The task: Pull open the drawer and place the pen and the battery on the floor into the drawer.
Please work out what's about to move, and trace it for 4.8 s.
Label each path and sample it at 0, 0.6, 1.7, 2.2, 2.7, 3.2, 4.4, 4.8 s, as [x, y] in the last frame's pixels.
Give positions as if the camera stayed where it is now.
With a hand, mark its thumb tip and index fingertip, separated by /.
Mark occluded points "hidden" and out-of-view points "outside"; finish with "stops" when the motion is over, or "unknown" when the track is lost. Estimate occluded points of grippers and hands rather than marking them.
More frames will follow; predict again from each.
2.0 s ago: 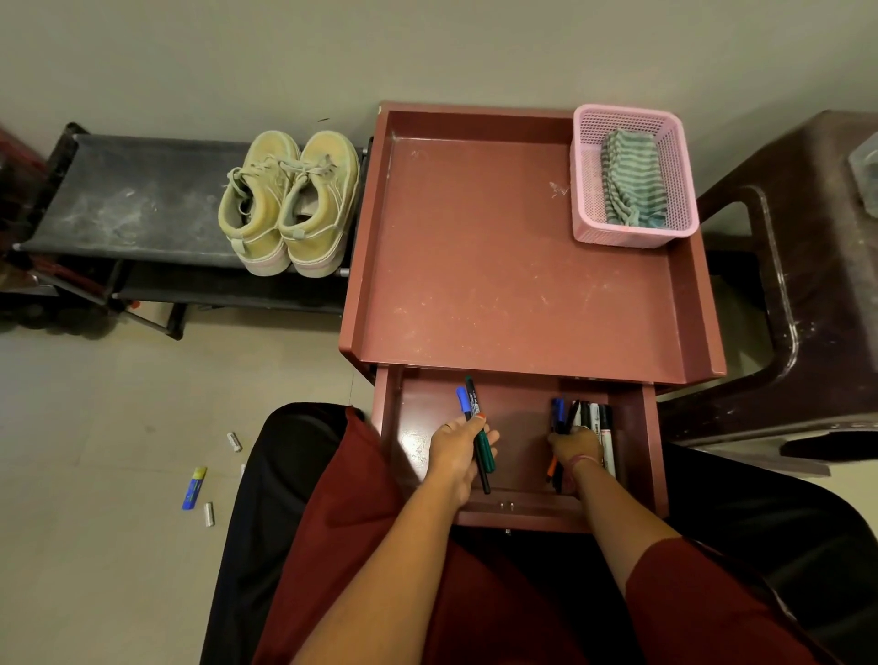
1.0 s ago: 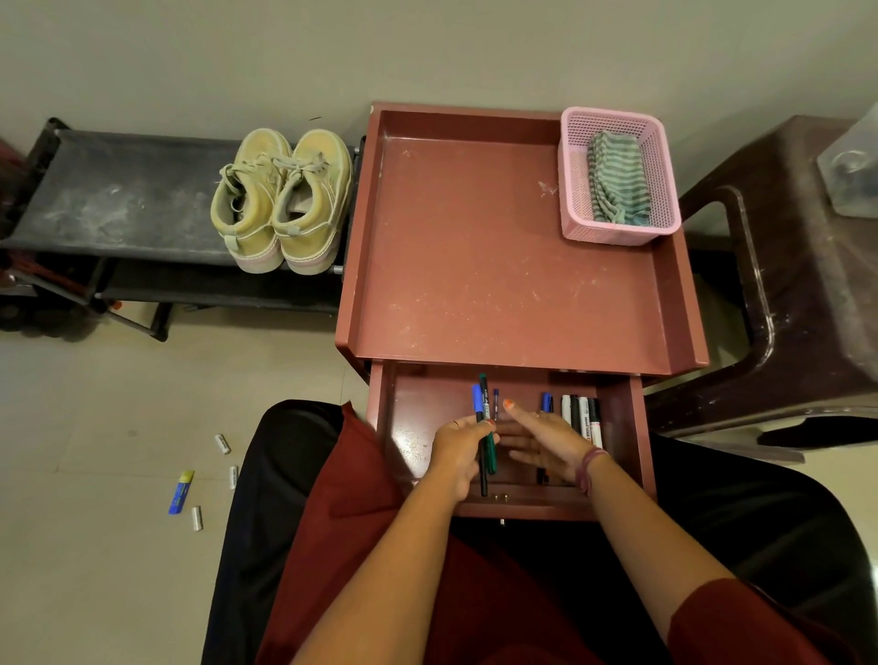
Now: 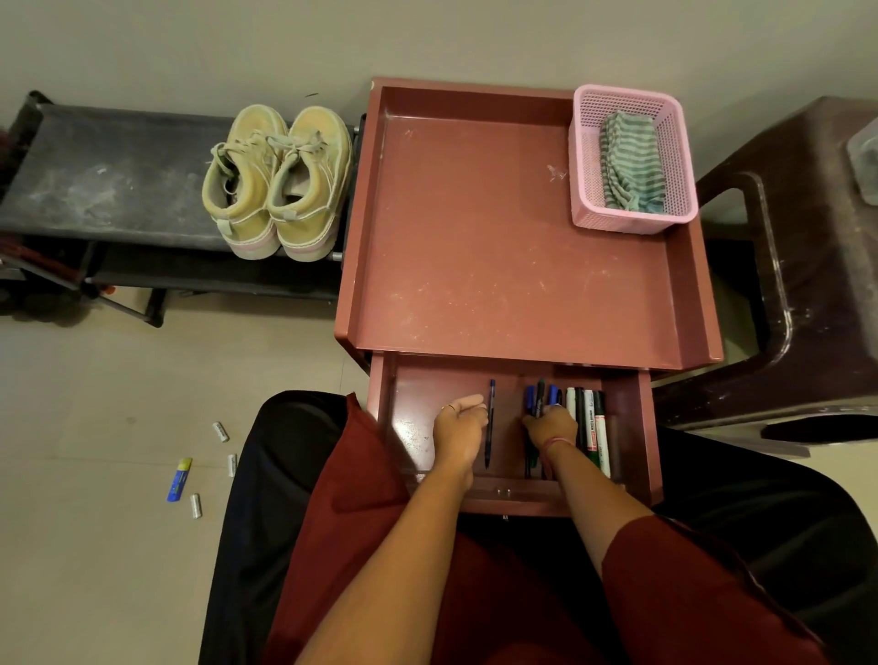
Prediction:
thin dark pen: [490, 422] [490, 422] [535, 424] [536, 431] [536, 431] hidden hidden hidden
left hand: [480, 413]/[481, 401] [467, 408]/[468, 395] [466, 405]/[468, 392] [460, 406]/[462, 392] [400, 387]/[407, 374] [107, 437]/[119, 414] [275, 525]/[278, 512] [304, 510]/[302, 506]
right hand: [526, 417]/[534, 424] [512, 414]/[506, 400] [528, 462]/[531, 433] [574, 422]/[578, 443] [520, 385]/[499, 379] [196, 399]/[176, 406] [225, 441]/[219, 433] [212, 445]/[209, 450]

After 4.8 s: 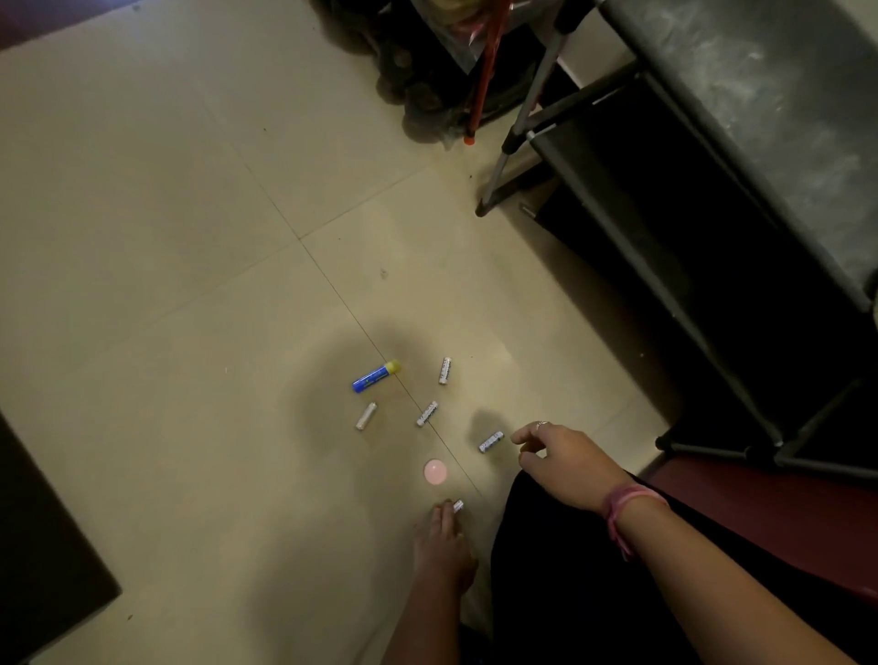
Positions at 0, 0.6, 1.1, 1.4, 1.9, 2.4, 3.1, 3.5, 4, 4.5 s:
white AA battery: [454, 509] [466, 441] [564, 425] [564, 412] [547, 416] [541, 420] [579, 394] [562, 382] [552, 385] [533, 373]
white AA battery: [366, 415] [366, 415] [366, 415] [366, 415] [377, 430] [473, 399] [591, 397] [574, 384] [566, 387] [561, 383]
white AA battery: [491, 441] [491, 441] [491, 441] [491, 441] [491, 441] [491, 441] [491, 441] [493, 438] [487, 460] [555, 365]
left hand: [464, 545]/[451, 525] [496, 468]/[492, 451] [429, 411]/[426, 397] [393, 445]/[376, 433] [390, 447]/[381, 446] [472, 422]/[468, 412] [488, 462]/[489, 447] [490, 482]/[489, 482] [477, 462]/[481, 466] [547, 392]/[543, 376]
right hand: [527, 451]/[505, 441] [524, 388]/[509, 388] [557, 377]/[549, 384] [554, 364]/[545, 372] [534, 371]/[523, 376] [535, 373]/[521, 379] [588, 345]/[585, 358] [570, 331]/[567, 344] [555, 336]/[551, 346] [562, 325]/[524, 334]

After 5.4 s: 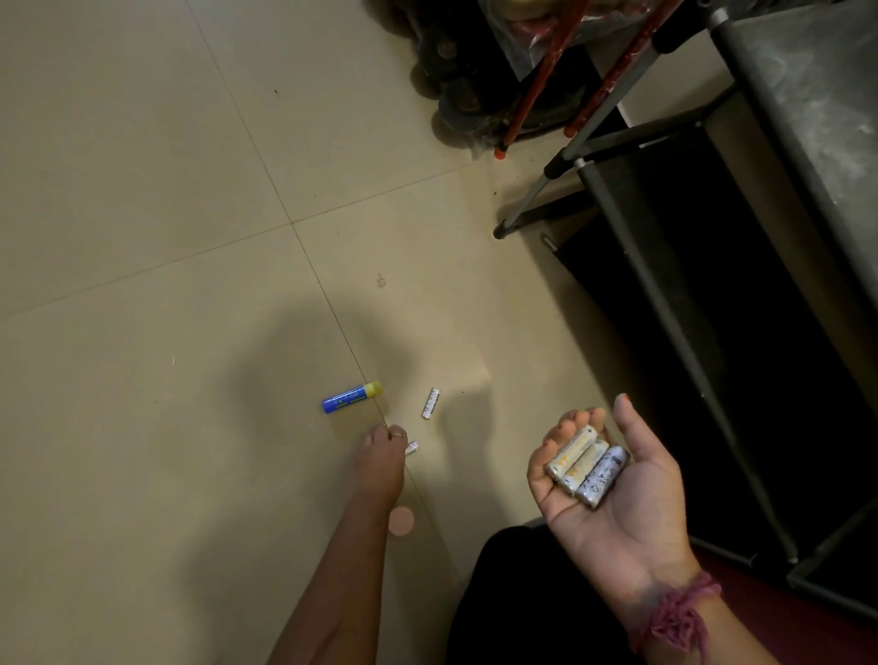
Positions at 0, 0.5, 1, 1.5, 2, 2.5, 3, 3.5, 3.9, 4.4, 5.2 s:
white AA battery: [571, 452] [555, 447] [569, 434] [738, 446] hidden hidden hidden outside outside outside outside
white AA battery: [584, 465] [571, 463] [580, 452] [688, 451] hidden hidden hidden outside hidden hidden outside
white AA battery: [602, 476] [583, 468] [600, 456] [841, 503] hidden hidden hidden outside hidden hidden outside
white AA battery: [409, 450] [422, 394] [438, 404] [501, 428] [820, 644] hidden hidden outside outside outside outside
white AA battery: [431, 403] [431, 398] [446, 407] [533, 449] outside hidden hidden hidden outside outside outside
left hand: [397, 447]/[398, 423] [429, 404]/[419, 397] [447, 412]/[439, 418] [513, 431]/[537, 439] [847, 573]/[826, 592] unknown
right hand: [615, 386]/[599, 411] [600, 390]/[582, 405] [609, 390]/[583, 394] [730, 412]/[632, 363] unknown

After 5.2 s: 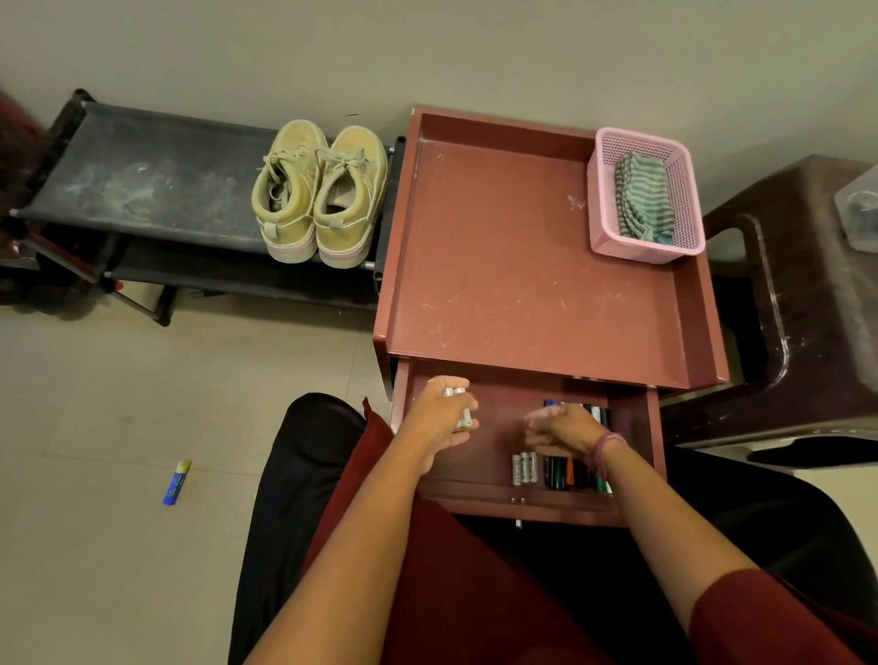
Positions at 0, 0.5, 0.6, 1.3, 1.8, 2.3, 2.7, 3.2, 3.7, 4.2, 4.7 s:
white AA battery: [456, 407] [508, 433] [520, 436] [501, 454] [507, 465] stops
white AA battery: [465, 407] [515, 424] [523, 426] [519, 453] [516, 470] stops
left hand: [474, 399]/[474, 384] [486, 390]/[493, 392] [467, 383]/[471, 377] [458, 373]/[458, 362] [461, 373]/[461, 363] [461, 373]/[461, 362] [463, 373]/[463, 363] [464, 374]/[464, 364] [465, 374]/[465, 365] [462, 380]/[463, 368] [448, 394]/[450, 380]
right hand: [527, 425]/[524, 425] [506, 399]/[493, 407] [512, 409]/[505, 411] [502, 461]/[499, 457] [517, 457]/[507, 449] [513, 450]/[504, 445] [491, 453]/[487, 439] [542, 436]/[526, 440] [555, 445]/[531, 448] [525, 427]/[504, 433] [545, 456]/[510, 440]

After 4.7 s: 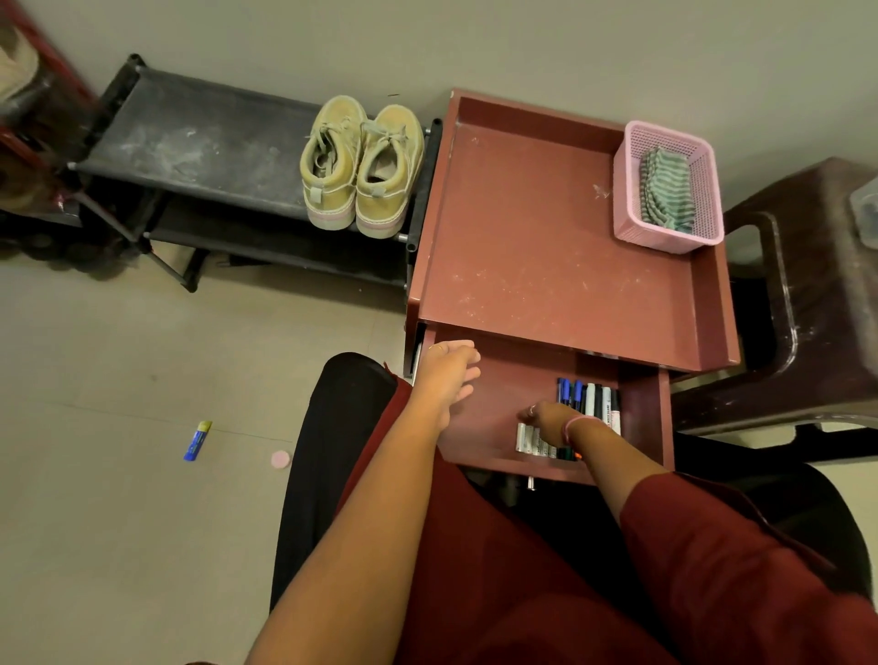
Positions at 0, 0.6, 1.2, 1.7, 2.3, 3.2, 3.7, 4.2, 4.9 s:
small round pink container: [280, 459] [280, 459] [280, 459] [280, 459] [280, 459] [257, 462] [208, 374] [205, 379] [193, 367]
blue glue stick with yellow cap: [198, 440] [198, 440] [198, 440] [198, 440] [198, 440] [198, 440] [198, 440] [198, 440] [247, 435]
left hand: [477, 354]/[478, 343] [480, 344]/[483, 333] [326, 324]/[334, 311] [179, 443]/[182, 442] [262, 490]/[245, 478] [261, 457]/[254, 455] [217, 402]/[188, 394] [225, 448]/[208, 447] [265, 448]/[264, 440]
right hand: [557, 429]/[523, 415] [555, 447]/[524, 420] [423, 332]/[405, 335] [190, 370]/[184, 372] [234, 402]/[214, 411] [211, 390]/[197, 393] [199, 379]/[193, 369] [198, 387]/[187, 373] [181, 370]/[185, 362]

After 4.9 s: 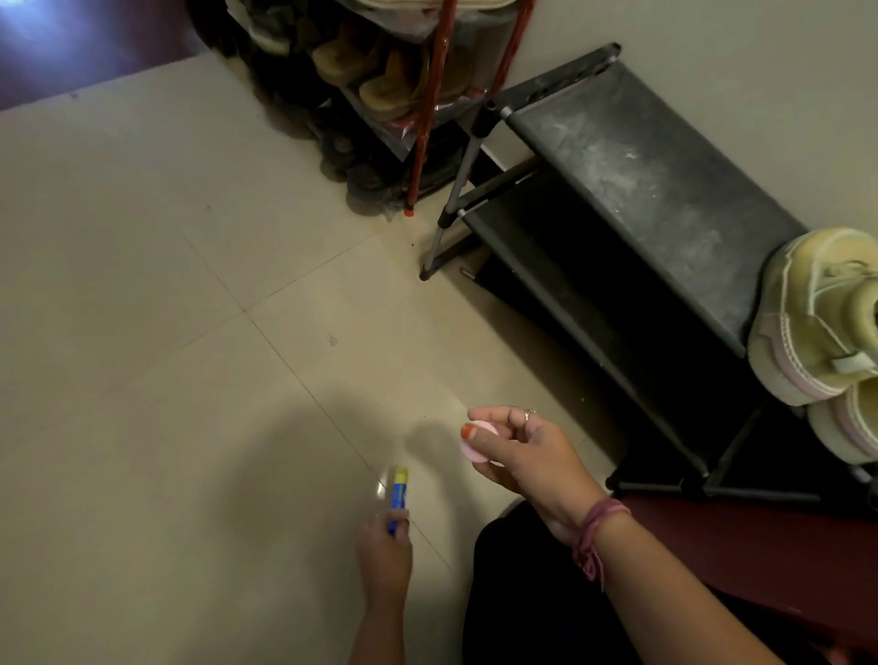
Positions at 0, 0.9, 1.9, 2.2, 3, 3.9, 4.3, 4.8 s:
small round pink container: [479, 440] outside outside outside outside outside stops
blue glue stick with yellow cap: [398, 499] [576, 590] outside outside outside outside outside outside
left hand: [404, 530]/[411, 520] [578, 639]/[571, 602] outside outside outside outside outside outside
right hand: [463, 433]/[468, 421] outside outside outside outside outside outside outside

